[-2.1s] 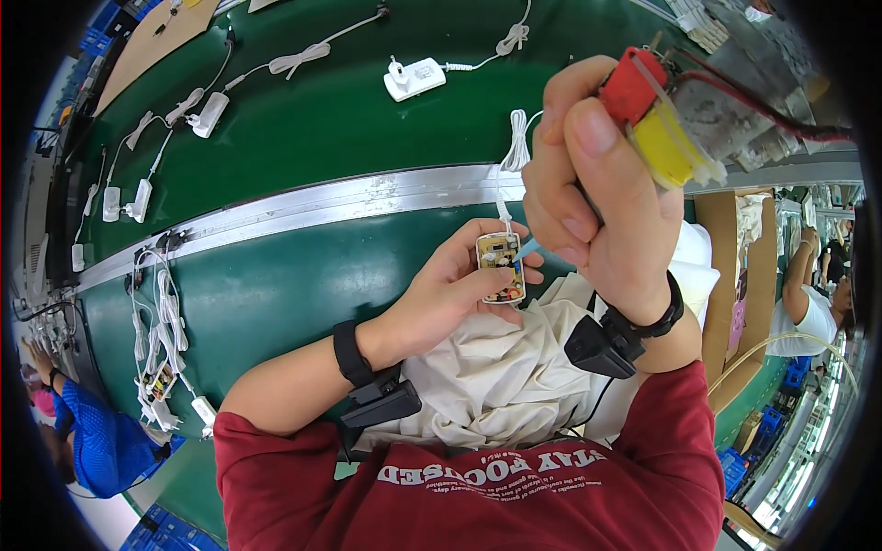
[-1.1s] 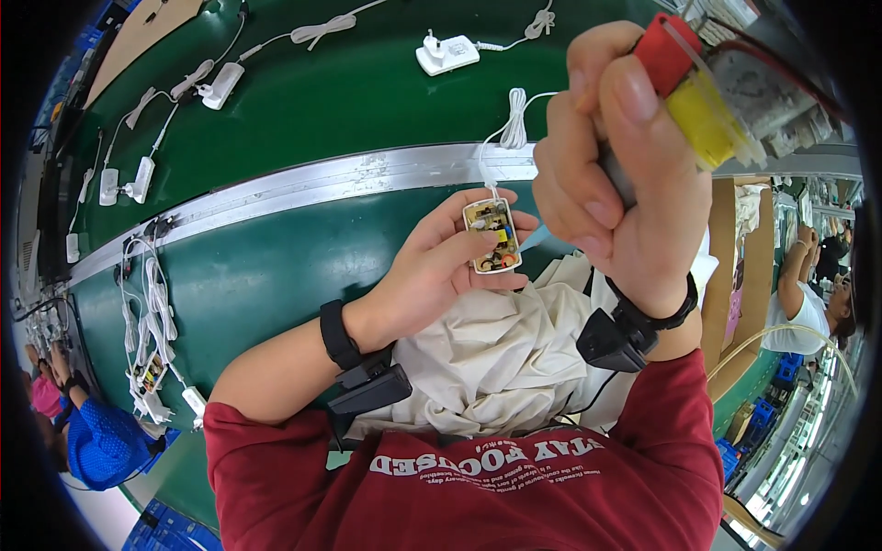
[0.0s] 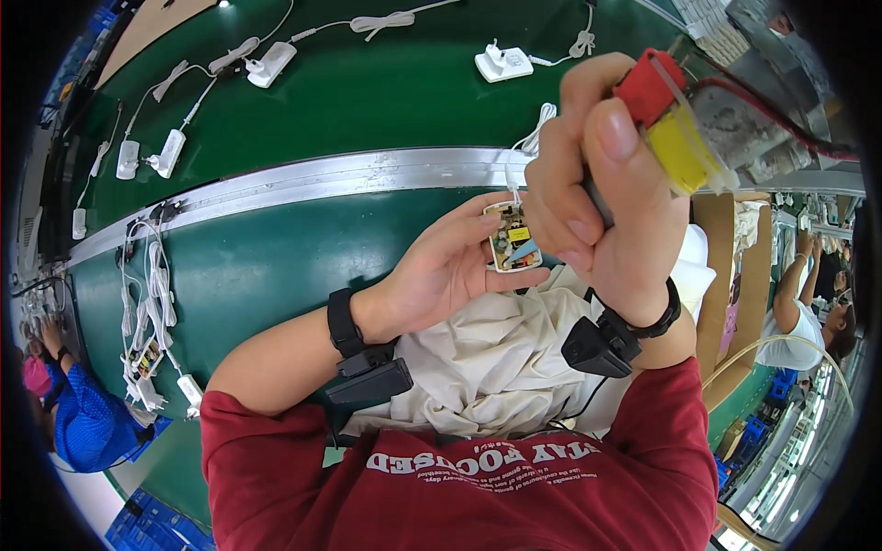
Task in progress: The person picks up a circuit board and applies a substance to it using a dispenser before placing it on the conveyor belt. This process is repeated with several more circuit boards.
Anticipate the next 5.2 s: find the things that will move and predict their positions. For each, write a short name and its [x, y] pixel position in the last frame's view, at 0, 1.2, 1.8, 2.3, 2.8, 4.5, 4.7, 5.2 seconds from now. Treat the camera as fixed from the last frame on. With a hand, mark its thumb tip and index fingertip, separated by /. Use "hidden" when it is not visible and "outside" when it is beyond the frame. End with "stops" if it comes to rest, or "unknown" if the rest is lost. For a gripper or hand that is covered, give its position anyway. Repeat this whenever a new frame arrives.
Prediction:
glue dispenser with blue nozzle: [681, 150] [812, 157] [741, 91] [720, 84] [699, 122] [759, 110] [764, 117] [756, 97]
white adapter with circuit board: [504, 63] hidden [599, 224] [572, 208] [518, 211] hidden hidden hidden
white adapter with circuit board: [271, 63] [271, 63] [271, 63] [271, 63] [271, 63] [271, 63] outside [567, 231]
left hand: [494, 215]/[534, 198] [691, 104]/[688, 71] [566, 238]/[573, 201] [554, 239]/[564, 200] [515, 212]/[535, 185] [549, 57]/[537, 30] [463, 30]/[449, 13] [541, 220]/[553, 196]
right hand: [625, 99]/[570, 119] [800, 81]/[760, 72] [691, 35]/[658, 50] [666, 20]/[637, 52] [643, 51]/[604, 102] [717, 33]/[655, 54] [712, 35]/[657, 58] [702, 25]/[653, 45]

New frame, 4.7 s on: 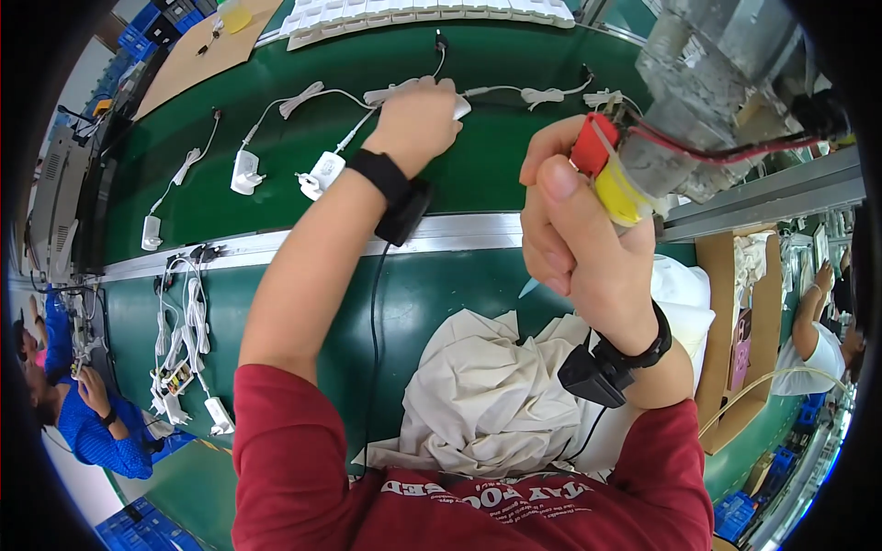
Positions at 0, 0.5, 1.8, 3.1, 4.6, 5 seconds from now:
glue dispenser with blue nozzle: [622, 193] [630, 171] [586, 193] hidden [595, 192] [579, 225]
white adapter with circuit board: [456, 106] [504, 290] [486, 297] [484, 300] [486, 307] [467, 293]
left hand: [453, 119]/[442, 103] [506, 280]/[522, 260] [505, 302]/[520, 274] [503, 302]/[519, 275] [506, 312]/[524, 276] [486, 286]/[506, 260]
right hand: [552, 151]/[532, 170] [567, 131]/[544, 151] [525, 158]/[509, 176] unknown

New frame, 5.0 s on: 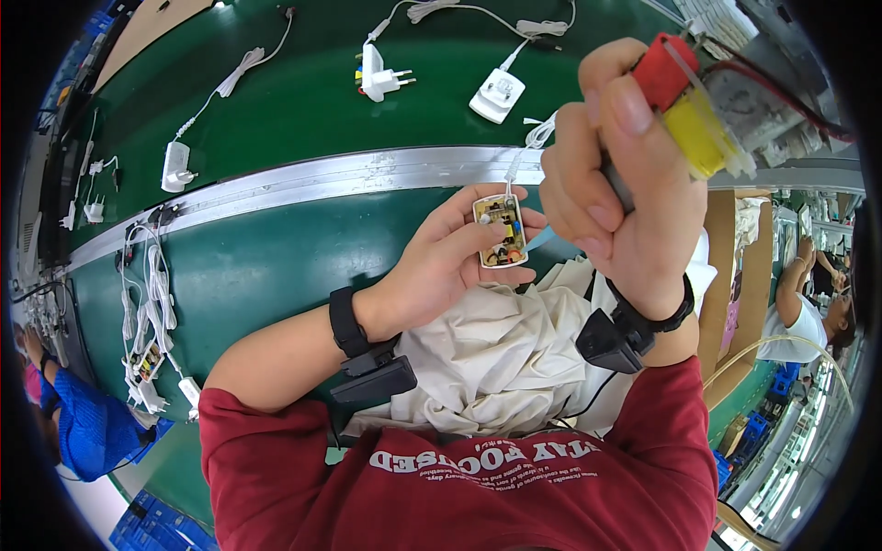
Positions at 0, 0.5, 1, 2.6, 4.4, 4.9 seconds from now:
glue dispenser with blue nozzle: [700, 136] [697, 136] [663, 144] [819, 149] hidden hidden
white adapter with circuit board: [500, 230] [505, 230] [499, 235] [839, 171] hidden hidden
white adapter with circuit board: [496, 95] [496, 95] [496, 95] [471, 31] [423, 76] [423, 76]
white adapter with circuit board: [375, 73] [375, 73] [375, 73] hidden [498, 206] [494, 217]
left hand: [501, 225]/[521, 194] [495, 213]/[524, 193] [486, 207]/[528, 195] [474, 33]/[439, 37] [500, 210]/[522, 186] [486, 194]/[527, 190]
right hand: [625, 58]/[588, 97] [631, 61]/[595, 105] [598, 97]/[553, 119] [809, 102]/[778, 103] unknown

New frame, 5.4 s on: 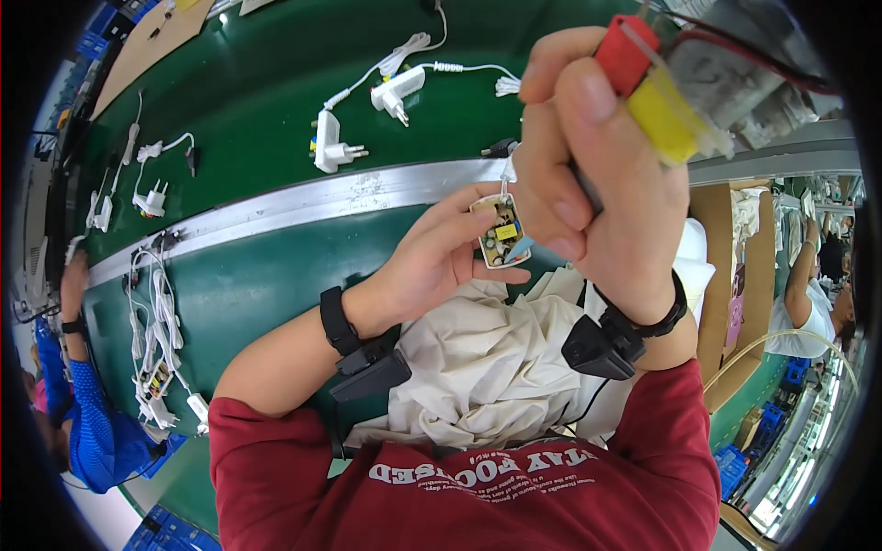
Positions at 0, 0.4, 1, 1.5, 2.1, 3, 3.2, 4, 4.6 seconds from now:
glue dispenser with blue nozzle: [666, 116] [707, 143] [751, 165] [741, 106] [663, 63] [637, 108] [637, 112] [668, 83] [664, 89]
white adapter with circuit board: [398, 91] [398, 91] [414, 60] [489, 193] [482, 251] [479, 254] [480, 256] [496, 264] [501, 262]
left hand: [487, 203]/[523, 192] [611, 107]/[634, 73] [392, 80]/[390, 59] [479, 163]/[491, 167] [495, 250]/[510, 210] [489, 255]/[507, 217] [490, 257]/[507, 220] [504, 268]/[527, 220] [506, 272]/[531, 220]
right hand: [595, 42]/[532, 74] [588, 50]/[532, 98] [639, 44]/[570, 100] [658, 20]/[607, 58] [552, 18]/[527, 42] [531, 46]/[503, 90] [538, 51]/[506, 91] [594, 32]/[542, 61] [585, 31]/[556, 73]

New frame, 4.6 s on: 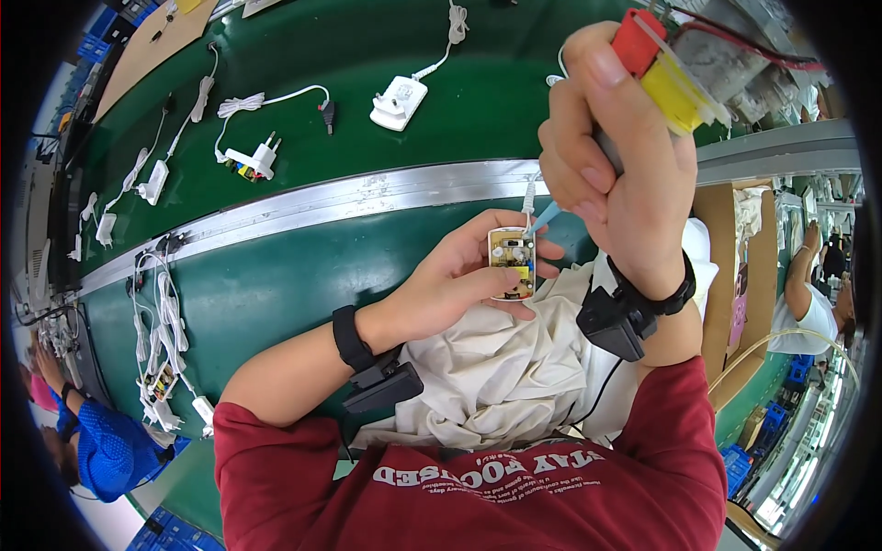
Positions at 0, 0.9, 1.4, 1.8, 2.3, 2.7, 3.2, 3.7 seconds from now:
glue dispenser with blue nozzle: [675, 94] [657, 129] [633, 144] [744, 115] [768, 103] [754, 90] hidden hidden
white adapter with circuit board: [511, 263] [494, 241] [503, 242] hidden hidden hidden hidden hidden
white adapter with circuit board: [398, 102] [398, 102] [398, 102] [398, 102] [500, 119] [568, 139] [523, 232] [496, 229]
left hand: [516, 273]/[541, 221] [485, 236]/[511, 203] [477, 223]/[522, 208] [604, 126]/[622, 97] [647, 112]/[652, 63] [515, 132]/[514, 132] [530, 258]/[542, 222] [515, 248]/[531, 215]
right hand: [599, 37]/[570, 77] [582, 75]/[537, 114] [556, 89]/[516, 110] [680, 33]/[597, 38] [725, 28]/[671, 27] [701, 24]/[645, 25] unknown

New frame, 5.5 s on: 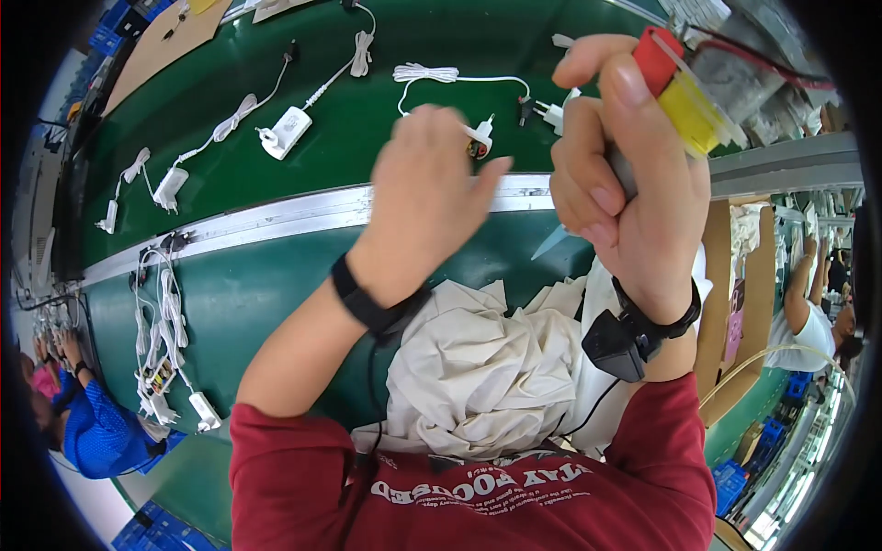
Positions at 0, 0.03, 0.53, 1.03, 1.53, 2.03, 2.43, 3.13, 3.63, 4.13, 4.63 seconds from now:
glue dispenser with blue nozzle: [692, 113] [688, 114] [691, 123] [671, 93] [629, 100] [615, 133] [576, 163] [592, 115] [603, 77] [561, 71] [502, 94]
white adapter with circuit board: [477, 139] [477, 139] [506, 121] [495, 261] [491, 252] [467, 240] [469, 244] [496, 208] [516, 123] stops
white adapter with circuit board: [287, 132] [287, 132] [287, 132] [287, 132] [287, 132] [287, 132] [287, 132] [287, 132] [397, 94] [427, 189] [411, 183]
left hand: [481, 176]/[447, 148] [479, 174]/[444, 146] [519, 134]/[496, 100] [511, 250]/[513, 221] [505, 262]/[516, 223] [467, 232]/[484, 207] [455, 228]/[481, 211] [484, 196]/[505, 180] [452, 111]/[443, 100] [491, 251]/[506, 221] [477, 246]/[494, 212]
right hand: [634, 51]/[571, 70] [632, 50]/[569, 70] [626, 60]/[561, 73] [605, 77]/[560, 85] [563, 89]/[531, 98] [523, 129]/[497, 135] [505, 143]/[483, 146] [518, 97]/[485, 103] [552, 42]/[507, 42] [534, 33]/[488, 58] [491, 63]/[458, 85]

